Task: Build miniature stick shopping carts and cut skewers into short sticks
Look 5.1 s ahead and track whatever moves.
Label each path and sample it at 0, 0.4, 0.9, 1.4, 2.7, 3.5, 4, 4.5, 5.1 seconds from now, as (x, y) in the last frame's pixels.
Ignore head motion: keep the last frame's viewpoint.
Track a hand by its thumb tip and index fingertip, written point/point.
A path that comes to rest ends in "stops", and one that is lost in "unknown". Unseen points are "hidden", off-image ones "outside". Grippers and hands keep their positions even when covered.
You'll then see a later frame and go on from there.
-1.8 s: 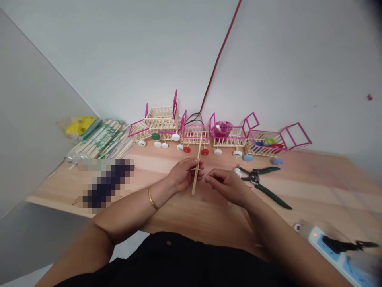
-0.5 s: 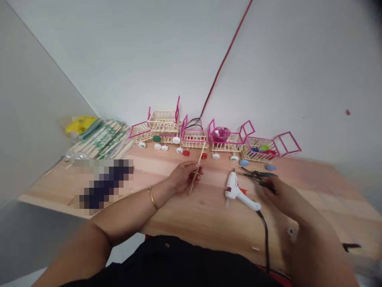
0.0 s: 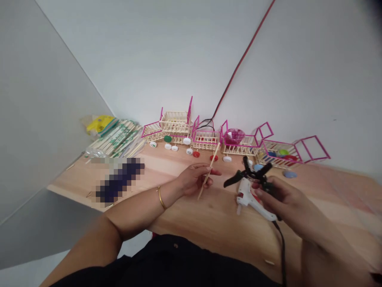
green-handled cutting pliers: (253, 175) (251, 171) (260, 174) (247, 185) (235, 191) (235, 192) (234, 189) stops
bunch of wooden skewers: (209, 172) (212, 176) (220, 180) (220, 176) (227, 184) (230, 187) (228, 183) (225, 184) (219, 182)
left hand: (213, 169)/(213, 171) (217, 172)/(216, 174) (226, 179)/(225, 184) (224, 177)/(224, 183) (226, 187)/(228, 191) (229, 191)/(229, 198) (229, 189)/(226, 191) (229, 187)/(224, 187) (227, 185)/(216, 183)
right hand: (255, 189)/(256, 189) (240, 184)/(239, 179) (247, 184)/(236, 174) (243, 192)/(241, 176) (236, 197)/(233, 186) (235, 196)/(233, 186) stops

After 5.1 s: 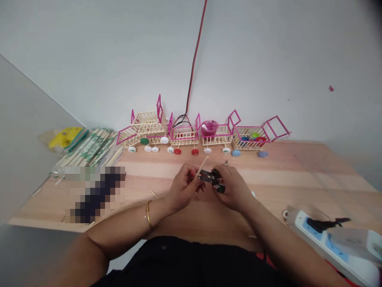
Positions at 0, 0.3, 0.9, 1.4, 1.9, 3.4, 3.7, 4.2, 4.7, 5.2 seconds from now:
green-handled cutting pliers: (214, 179) (216, 178) (227, 173) (227, 170) (225, 171) (217, 182) stops
bunch of wooden skewers: (196, 176) (196, 174) (194, 168) (196, 164) (197, 172) (206, 181) stops
left hand: (203, 177)/(194, 178) (204, 177)/(194, 177) (203, 173)/(192, 173) (198, 167)/(203, 170) (202, 174)/(205, 178) (210, 187)/(211, 196) (210, 187)/(211, 198) (209, 188)/(207, 194) (208, 183)/(204, 186) (210, 185)/(209, 188)
right hand: (215, 183)/(212, 175) (218, 183)/(215, 176) (222, 175)/(220, 167) (223, 175)/(222, 167) (221, 175)/(220, 166) (222, 188)/(214, 173) (221, 188)/(214, 174) (218, 186)/(215, 178) (217, 186)/(212, 174) (217, 187)/(213, 178)

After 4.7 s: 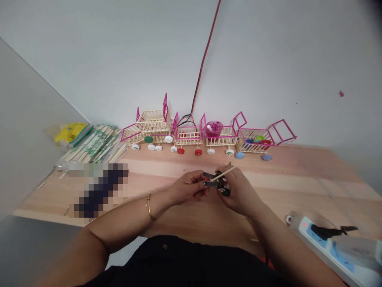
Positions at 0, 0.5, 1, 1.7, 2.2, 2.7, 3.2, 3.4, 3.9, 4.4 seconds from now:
right hand: (220, 187)/(216, 175) (220, 189)/(216, 180) (217, 187)/(213, 177) (219, 188)/(216, 183) (217, 188)/(212, 176) (217, 191)/(211, 177) (217, 191)/(212, 181) (217, 189)/(213, 183) (215, 188)/(211, 175) (215, 191)/(210, 178)

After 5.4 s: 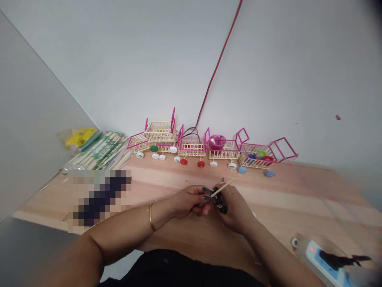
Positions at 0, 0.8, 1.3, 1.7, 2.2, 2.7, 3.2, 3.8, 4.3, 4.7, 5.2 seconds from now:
green-handled cutting pliers: (218, 200) (221, 197) (222, 198) (220, 200) (220, 199) (221, 200) (220, 200) (234, 181) (247, 180) (251, 182) (254, 181)
bunch of wooden skewers: (212, 196) (212, 197) (213, 196) (212, 197) (212, 197) (212, 198) (212, 198) (205, 190) (204, 190) (204, 190) (207, 195)
left hand: (213, 199)/(212, 203) (213, 195)/(211, 205) (215, 198)/(215, 204) (214, 200)/(212, 204) (214, 197)/(210, 202) (214, 197)/(214, 204) (214, 200)/(213, 204) (209, 188)/(206, 192) (209, 187)/(206, 192) (209, 188)/(206, 192) (212, 191)/(209, 196)
right hand: (218, 204)/(214, 193) (218, 204)/(214, 189) (219, 205)/(214, 192) (219, 205)/(216, 197) (219, 204)/(214, 189) (219, 204)/(215, 191) (219, 204)/(217, 198) (226, 186)/(231, 174) (241, 183)/(251, 177) (239, 177)/(245, 168) (223, 195)/(219, 187)

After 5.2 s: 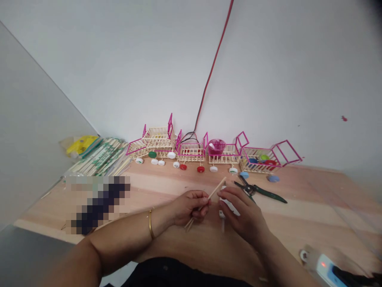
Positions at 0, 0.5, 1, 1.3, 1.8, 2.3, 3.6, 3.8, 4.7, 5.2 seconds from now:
bunch of wooden skewers: (205, 203) (206, 205) (204, 204) (206, 203) (201, 213) (197, 218) (194, 207) (195, 207) (196, 206) (202, 198)
left hand: (211, 199)/(208, 204) (212, 201)/(211, 207) (209, 197)/(210, 200) (212, 199)/(213, 203) (213, 204)/(212, 212) (212, 198)/(211, 207) (200, 184)/(201, 187) (202, 186)/(204, 189) (204, 185)/(206, 186) (206, 189)/(209, 187)
right hand: (223, 203)/(218, 195) (225, 197)/(220, 188) (223, 201)/(217, 193) (221, 201)/(214, 191) (217, 204)/(210, 202) (213, 201)/(211, 202) (204, 227)/(189, 212) (202, 230)/(189, 220) (203, 231)/(193, 218) (204, 224)/(197, 215)

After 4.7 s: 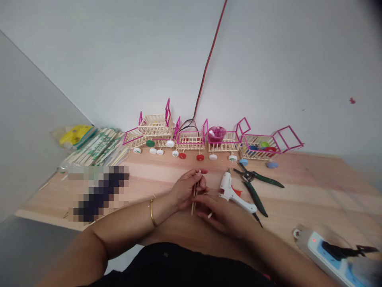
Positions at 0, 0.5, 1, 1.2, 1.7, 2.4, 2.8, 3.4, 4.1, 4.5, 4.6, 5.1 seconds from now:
bunch of wooden skewers: (195, 193) (201, 185) (202, 185) (202, 184) (194, 171) (210, 189) (212, 192) (212, 192) (204, 184) (213, 199) stops
left hand: (203, 173)/(205, 173) (206, 176)/(208, 174) (206, 176)/(207, 181) (208, 178)/(206, 183) (198, 169)/(197, 175) (211, 193)/(214, 194) (212, 197)/(214, 198) (212, 199)/(213, 201) (207, 183)/(203, 187) (218, 205)/(214, 201) stops
right hand: (202, 216)/(193, 204) (203, 209)/(196, 201) (203, 207)/(197, 198) (204, 207)/(198, 199) (211, 195)/(204, 191) (213, 195)/(210, 184) (212, 196)/(209, 192) (211, 196)/(210, 197) (212, 194)/(212, 193) (209, 201)/(206, 201) stops

